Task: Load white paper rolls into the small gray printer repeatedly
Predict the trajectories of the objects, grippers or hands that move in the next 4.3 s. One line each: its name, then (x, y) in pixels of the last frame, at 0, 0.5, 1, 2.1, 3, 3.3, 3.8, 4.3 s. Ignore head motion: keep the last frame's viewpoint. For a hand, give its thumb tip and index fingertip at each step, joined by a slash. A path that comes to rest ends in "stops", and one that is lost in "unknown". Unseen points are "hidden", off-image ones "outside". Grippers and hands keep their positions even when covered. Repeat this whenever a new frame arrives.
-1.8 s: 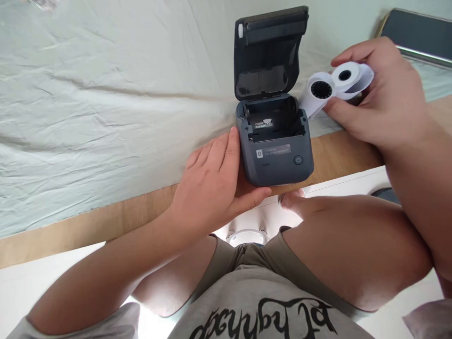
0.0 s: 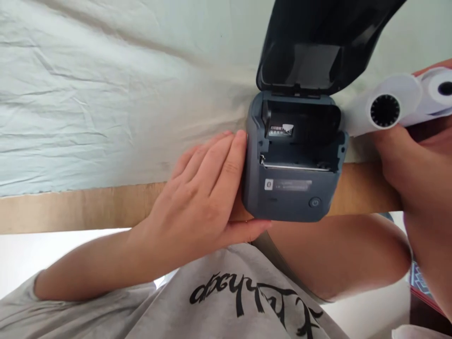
small gray printer with hinged lid: (295, 158) (295, 158) (295, 158) (289, 159) (294, 156) (295, 152) (299, 150) (301, 150)
thick white paper roll with narrow core: hidden (420, 99) (434, 79) (330, 106) (299, 156) (302, 189) (318, 181) (318, 181)
left hand: (282, 222)/(249, 138) (273, 213)/(248, 144) (269, 209)/(255, 132) (271, 212)/(255, 129) (246, 200)/(268, 197) (250, 200)/(272, 193) (251, 197)/(272, 157) (269, 215)/(260, 121)

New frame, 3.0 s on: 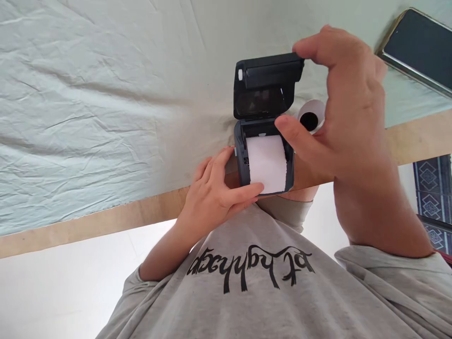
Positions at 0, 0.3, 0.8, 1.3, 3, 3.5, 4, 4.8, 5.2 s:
thin white paper roll with wide black core: (310, 118) (310, 118) (310, 118) (310, 118) (310, 118) (310, 118) (304, 116) (276, 130) (259, 138)
thick white paper roll with narrow core: (266, 155) (269, 174) (269, 169) (269, 169) hidden (368, 101) (356, 108) stops
left hand: (246, 189)/(259, 184) (248, 188)/(260, 180) (248, 186)/(253, 158) (262, 195)/(241, 139) (261, 192)/(242, 141) (258, 190)/(242, 141) (260, 191)/(241, 140) (264, 195)/(241, 141) (262, 195)/(237, 144)
right hand: (283, 115)/(287, 53) (291, 160)/(282, 133) (290, 176)/(264, 140) (288, 168)/(289, 112) unknown

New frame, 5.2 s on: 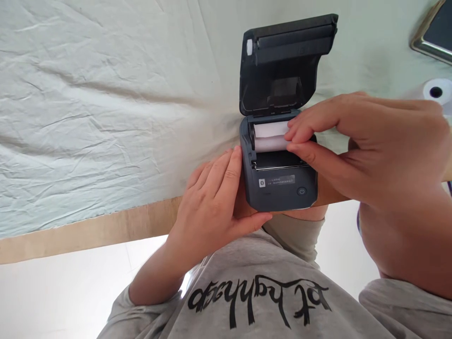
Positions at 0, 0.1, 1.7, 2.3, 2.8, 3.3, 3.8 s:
thin white paper roll with wide black core: (272, 137) (276, 137) (278, 155) (283, 182) stops
left hand: (275, 212)/(244, 147) (275, 213)/(244, 146) (262, 206)/(265, 191) (262, 205)/(264, 173) (274, 209)/(244, 135) (274, 208)/(251, 137) (277, 212)/(251, 134)
right hand: (291, 133)/(288, 148) (294, 126)/(291, 138) (321, 125)/(329, 55) (287, 137)/(277, 113) (282, 147)/(272, 115) (306, 147)/(289, 109) (299, 157)/(287, 110)

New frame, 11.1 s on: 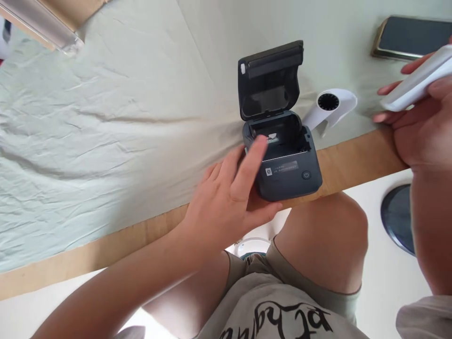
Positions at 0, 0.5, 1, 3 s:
small gray printer with hinged lid: (282, 156) (281, 161) (281, 173) (273, 169)
thick white paper roll with narrow core: hidden (404, 85) (330, 135) (281, 190)
left hand: (279, 201)/(270, 141) (272, 198)/(270, 161) (263, 210)/(269, 176) (269, 193)/(261, 183)

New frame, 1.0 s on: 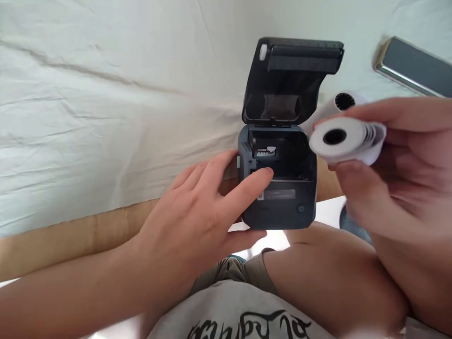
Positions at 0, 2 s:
thick white paper roll with narrow core: (346, 140) (283, 197)
left hand: (251, 215)/(265, 178) (267, 198)/(259, 185)
right hand: (322, 160)/(318, 117) (277, 192)/(292, 215)

